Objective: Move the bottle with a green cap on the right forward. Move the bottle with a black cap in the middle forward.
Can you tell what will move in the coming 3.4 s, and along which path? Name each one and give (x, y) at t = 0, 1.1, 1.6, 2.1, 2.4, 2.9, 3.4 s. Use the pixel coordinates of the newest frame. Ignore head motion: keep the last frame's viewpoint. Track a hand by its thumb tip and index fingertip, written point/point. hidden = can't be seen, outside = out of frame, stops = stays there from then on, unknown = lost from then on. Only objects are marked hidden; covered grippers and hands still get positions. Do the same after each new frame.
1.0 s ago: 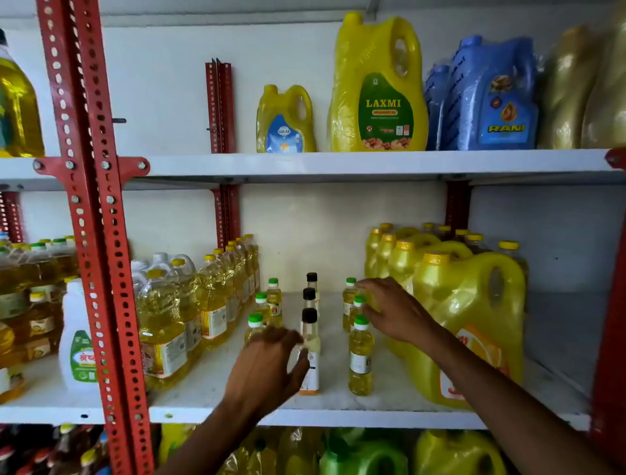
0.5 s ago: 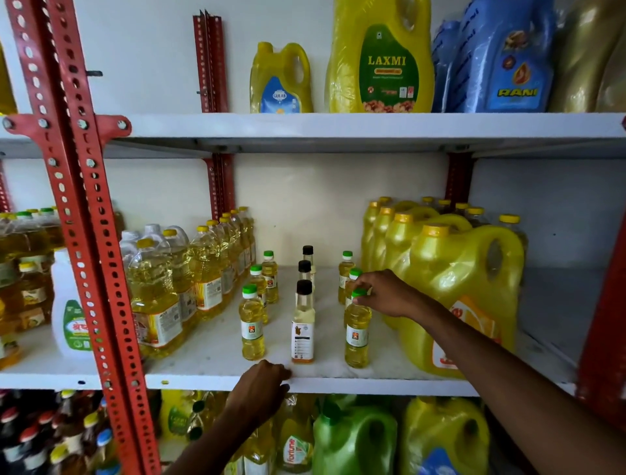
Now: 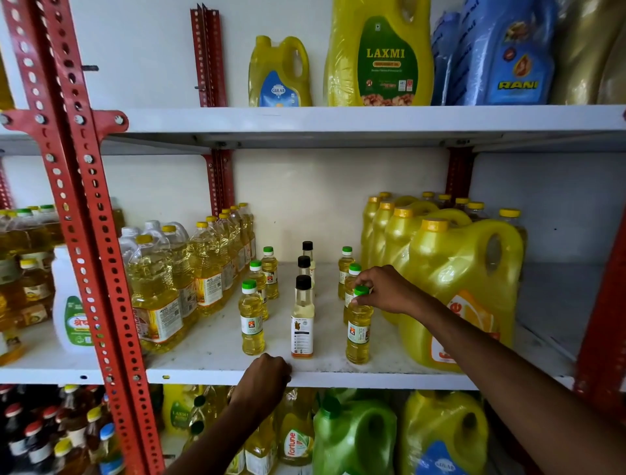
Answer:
bottle with black cap and white label: (302, 319) (302, 319) (300, 319) (301, 326) (300, 330) stops
left hand: (289, 373)/(290, 369) (266, 389)/(267, 353) (261, 387)/(268, 351) (259, 388)/(268, 353) (258, 388)/(267, 353) (251, 391)/(243, 346) (217, 389)/(219, 349)
right hand: (353, 304)/(353, 289) (313, 291)/(299, 267) (290, 288)/(294, 279) (290, 299)/(294, 285) (290, 303)/(297, 289) (284, 306)/(294, 278) (246, 291)/(241, 285)

